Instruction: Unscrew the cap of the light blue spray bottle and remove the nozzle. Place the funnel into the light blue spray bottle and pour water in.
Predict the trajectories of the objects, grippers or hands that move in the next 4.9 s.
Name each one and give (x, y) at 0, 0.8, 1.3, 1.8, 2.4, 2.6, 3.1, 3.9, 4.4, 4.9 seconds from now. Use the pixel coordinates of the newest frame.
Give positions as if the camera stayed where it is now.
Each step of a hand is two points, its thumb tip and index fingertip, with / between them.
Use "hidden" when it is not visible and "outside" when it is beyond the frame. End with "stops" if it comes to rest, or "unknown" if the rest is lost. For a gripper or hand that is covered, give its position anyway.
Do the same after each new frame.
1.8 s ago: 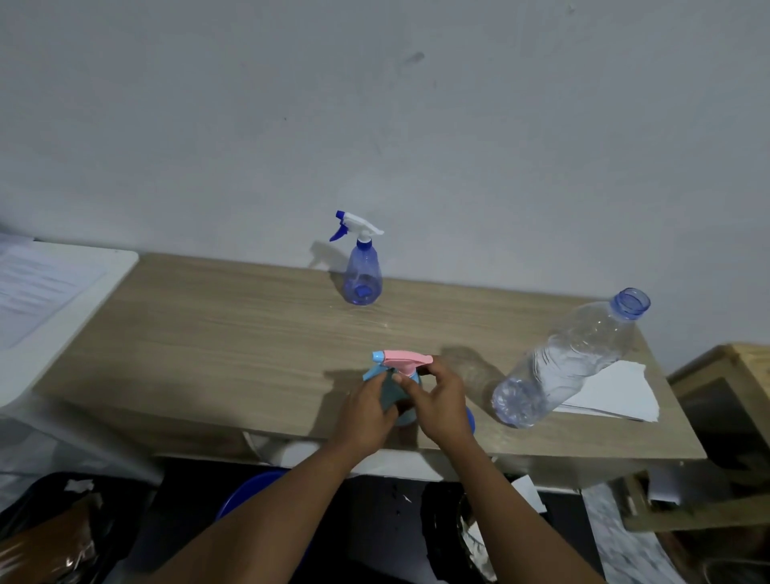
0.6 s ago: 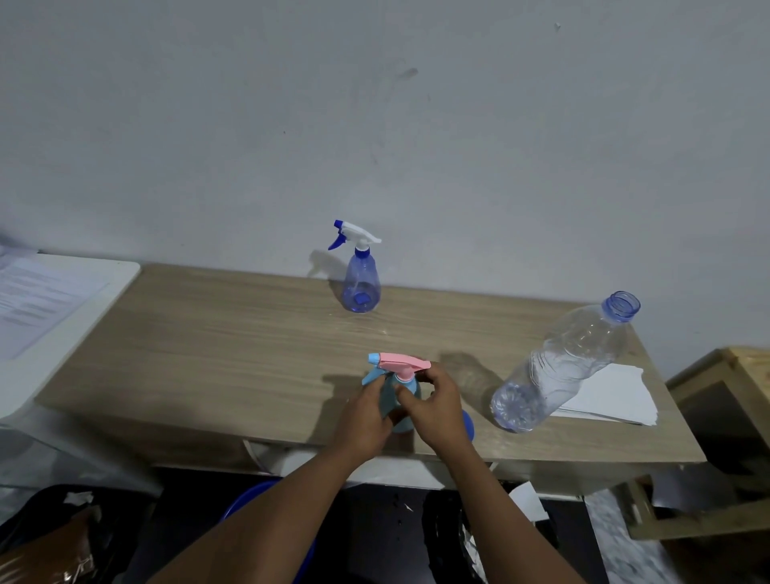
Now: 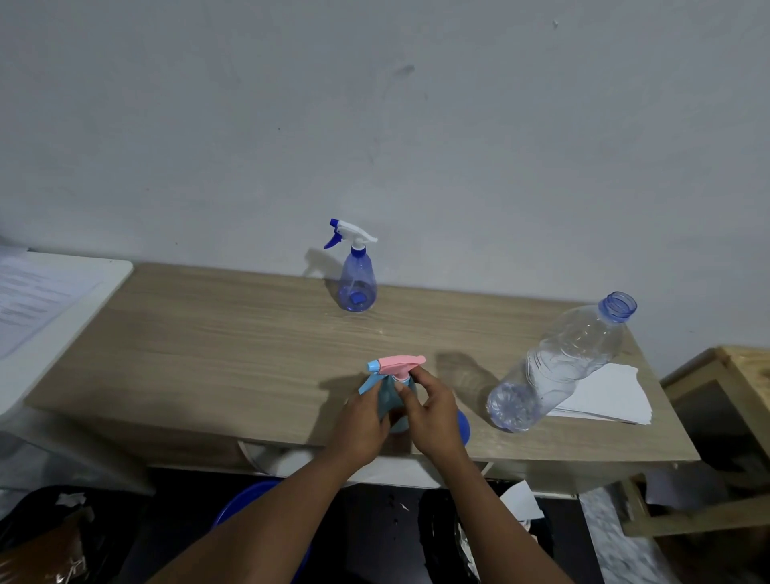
pink and blue spray nozzle: (397, 365) (396, 364) (391, 358) (434, 255) (407, 345) (406, 348) (417, 352) stops
blue funnel: (462, 427) (462, 427) (462, 427) (462, 427) (462, 427) (462, 427) (462, 427) (451, 413) (435, 372) (399, 360)
left hand: (384, 410)/(395, 381) (385, 415)/(391, 382) (390, 413)/(391, 369) (401, 409)/(390, 370) (405, 406)/(392, 367) (407, 405)/(393, 367) (408, 408)/(394, 369) (405, 409)/(393, 372) (397, 413)/(392, 370) (405, 408)/(389, 383)
right hand: (398, 382)/(394, 365) (390, 387)/(408, 369) (394, 381)/(399, 366) (434, 279)/(434, 272) (420, 343)/(421, 348) (418, 346)/(419, 346) (459, 367)/(458, 356) (437, 424)/(460, 400) (420, 382)/(443, 348) (372, 382)/(401, 323)

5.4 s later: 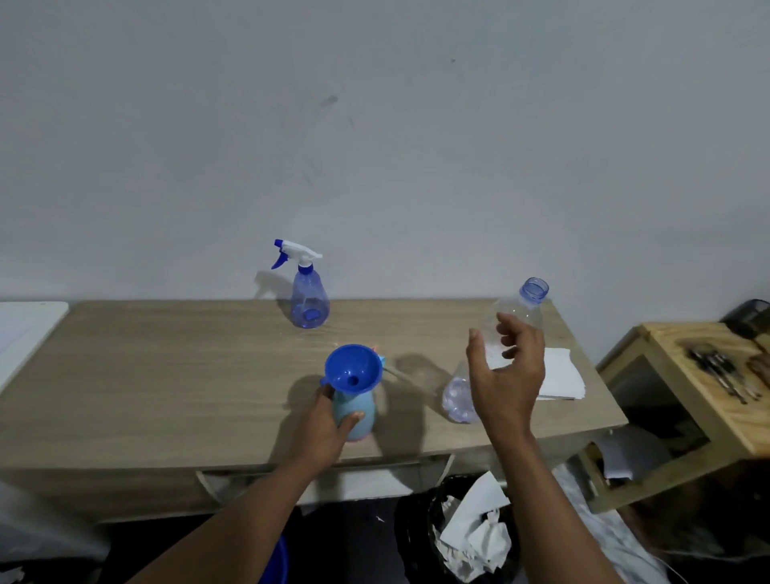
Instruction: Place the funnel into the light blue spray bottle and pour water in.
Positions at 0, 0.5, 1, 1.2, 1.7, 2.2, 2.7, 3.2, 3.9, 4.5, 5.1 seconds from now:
blue funnel: (354, 368) (354, 368) (354, 368) (354, 368) (354, 368) (354, 368) (354, 368) (354, 368) (354, 368) (349, 367) (380, 349)
clear plastic water bottle: (496, 343) (496, 347) (443, 379) (443, 401) (479, 400) (485, 390) (469, 403) (478, 352) stops
left hand: (363, 411)/(346, 382) (364, 411)/(345, 381) (373, 395)/(328, 354) (373, 395)/(335, 354) (375, 391)/(337, 351) (375, 392)/(337, 353) (375, 393)/(336, 353) (376, 393)/(336, 353) (374, 404)/(336, 362) (363, 404)/(351, 392) (354, 404)/(336, 380)
right hand: (475, 332)/(498, 316) (474, 347)/(526, 327) (418, 368)/(445, 305) (414, 395)/(417, 327) (439, 405)/(422, 340) (436, 397)/(415, 334) (438, 408)/(428, 340) (461, 352)/(504, 309) (454, 392)/(505, 374) (334, 399)/(360, 324) (357, 366)/(410, 307)

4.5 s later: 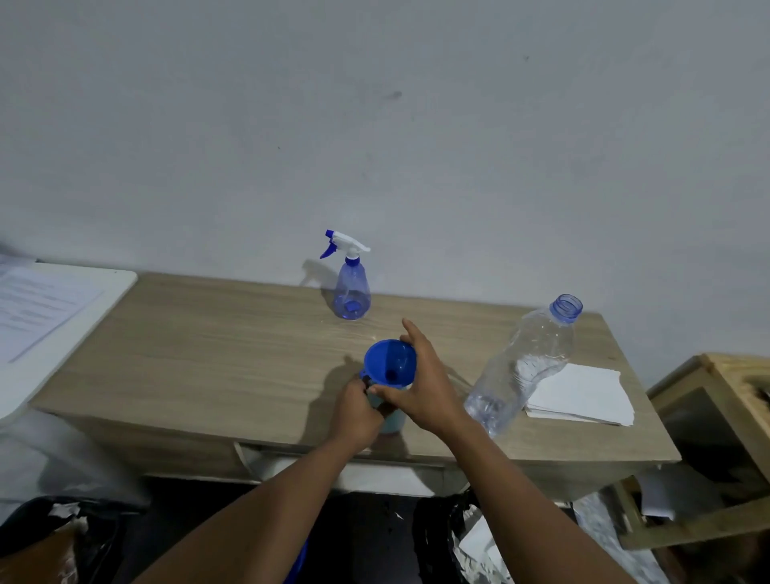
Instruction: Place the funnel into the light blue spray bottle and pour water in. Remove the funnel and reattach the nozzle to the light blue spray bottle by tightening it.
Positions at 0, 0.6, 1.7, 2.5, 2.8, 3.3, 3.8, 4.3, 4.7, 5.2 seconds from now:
light blue spray bottle body: (390, 414) (380, 397) (371, 392) (370, 392) (370, 392) (364, 387) (362, 394) stops
pink and blue spray nozzle: (410, 358) (410, 358) (396, 350) (391, 262) (382, 272) (365, 346) (363, 351) (370, 346) (373, 349) (375, 352)
blue funnel: (390, 362) (424, 348) (409, 396) stops
left hand: (398, 401)/(387, 388) (389, 400)/(374, 374) (381, 393)/(364, 368) (382, 394)/(365, 370) (382, 395)/(365, 368) (374, 395)/(368, 366) stops
right hand: (373, 392)/(404, 322) (398, 363)/(457, 310) (406, 360)/(417, 350) (393, 284)/(404, 278) (378, 297)/(394, 289) (365, 365)/(372, 355) (364, 372)/(374, 360) (357, 374)/(372, 365) stops

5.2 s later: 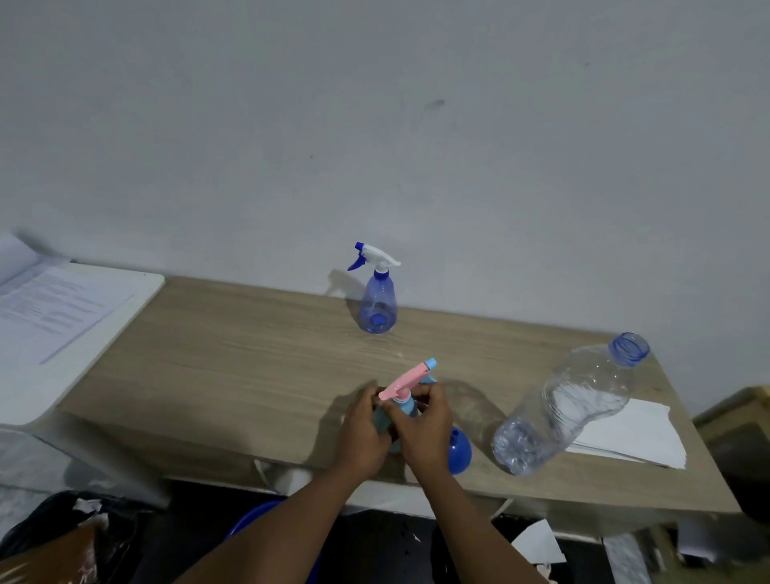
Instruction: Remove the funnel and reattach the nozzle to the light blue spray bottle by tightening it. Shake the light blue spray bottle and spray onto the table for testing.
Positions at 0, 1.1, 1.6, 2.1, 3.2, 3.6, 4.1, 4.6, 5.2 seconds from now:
light blue spray bottle body: (384, 420) (385, 417) (383, 417) (385, 417) (417, 434) (471, 506) (478, 513) (435, 339) (422, 307)
pink and blue spray nozzle: (407, 380) (407, 380) (406, 380) (406, 379) (456, 351) (454, 402) (480, 407) (449, 279) (424, 263)
left hand: (398, 426)/(393, 392) (399, 418)/(393, 393) (398, 407)/(395, 395) (399, 417)/(391, 392) (363, 453)/(316, 411) (364, 454)/(317, 411) (366, 454)/(318, 410) (367, 460)/(328, 395) (368, 457)/(328, 392)
right hand: (385, 404)/(407, 392) (393, 398)/(401, 390) (391, 396)/(403, 390) (392, 397)/(400, 387) (447, 339)/(434, 355) (438, 388)/(430, 421) (468, 392)/(470, 410) (445, 282)/(451, 299) (429, 274)/(429, 272)

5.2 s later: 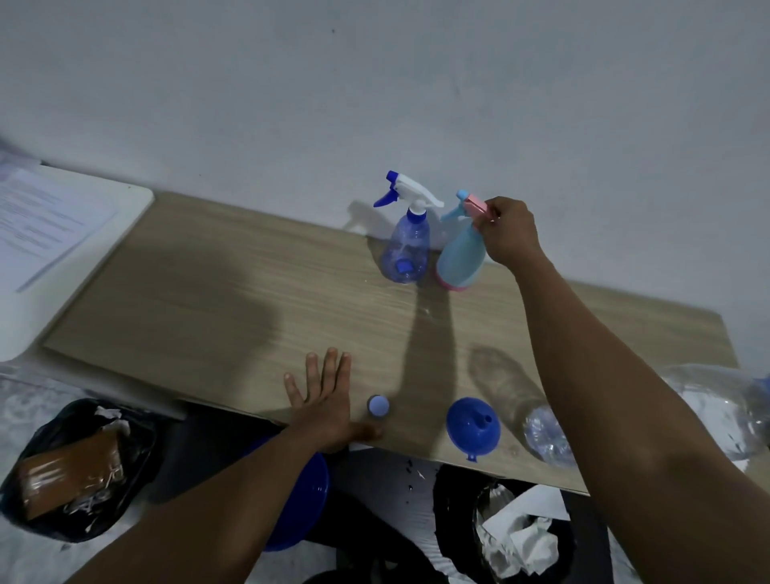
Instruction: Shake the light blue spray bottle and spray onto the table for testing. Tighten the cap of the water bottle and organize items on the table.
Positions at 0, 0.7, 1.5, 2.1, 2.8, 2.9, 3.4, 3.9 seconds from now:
clear plastic water bottle: (698, 415) (698, 415) (698, 415) (698, 415) (710, 465) (710, 468) (716, 475) (702, 471)
small blue bottle cap: (378, 406) (378, 406) (377, 407) (520, 478) outside outside outside outside
left hand: (385, 433)/(343, 353) (386, 435)/(344, 355) (371, 453)/(351, 378) (422, 434)/(412, 392) outside/(725, 360) outside/(741, 358) outside/(754, 371) outside/(726, 363)
right hand: (478, 222)/(478, 217) (502, 268)/(531, 235) (380, 419)/(370, 393) (514, 484)/(509, 464) outside outside outside outside

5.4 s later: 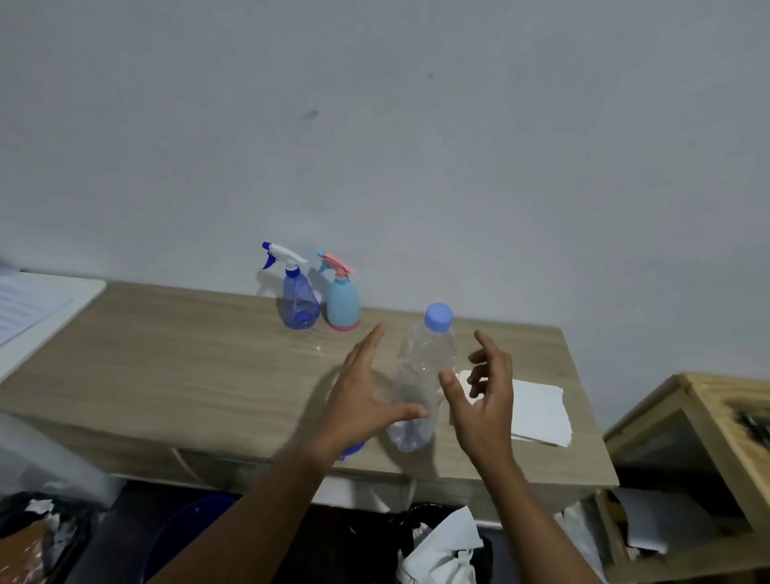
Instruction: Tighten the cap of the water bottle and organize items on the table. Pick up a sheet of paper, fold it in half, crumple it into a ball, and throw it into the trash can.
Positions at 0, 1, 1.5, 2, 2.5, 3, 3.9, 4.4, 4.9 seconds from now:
blue funnel: (353, 449) (368, 367) (388, 328) (386, 320) (378, 322) stops
clear plastic water bottle: (422, 379) (430, 315) (424, 275) stops
small blue bottle cap: (438, 317) (452, 258) (436, 223) (439, 212) stops
white sheet of paper: (532, 409) (532, 409) (532, 409) (532, 409) (532, 409) (532, 409) (506, 401) (509, 362) (371, 375)
left hand: (427, 409)/(382, 323) (373, 382)/(356, 355) (388, 336)/(379, 317) (384, 331)/(370, 302) (408, 344)/(397, 326) (467, 375)/(465, 361) (471, 381)/(470, 376) (464, 348)/(461, 329) (327, 386)/(333, 365)
right hand: (442, 372)/(471, 334) (398, 372)/(426, 347) (404, 323)/(419, 305) (405, 317)/(435, 295) (462, 337)/(476, 317) (521, 404)/(525, 382) (545, 401)/(542, 394) (561, 353)/(574, 347) (415, 391)/(412, 363)

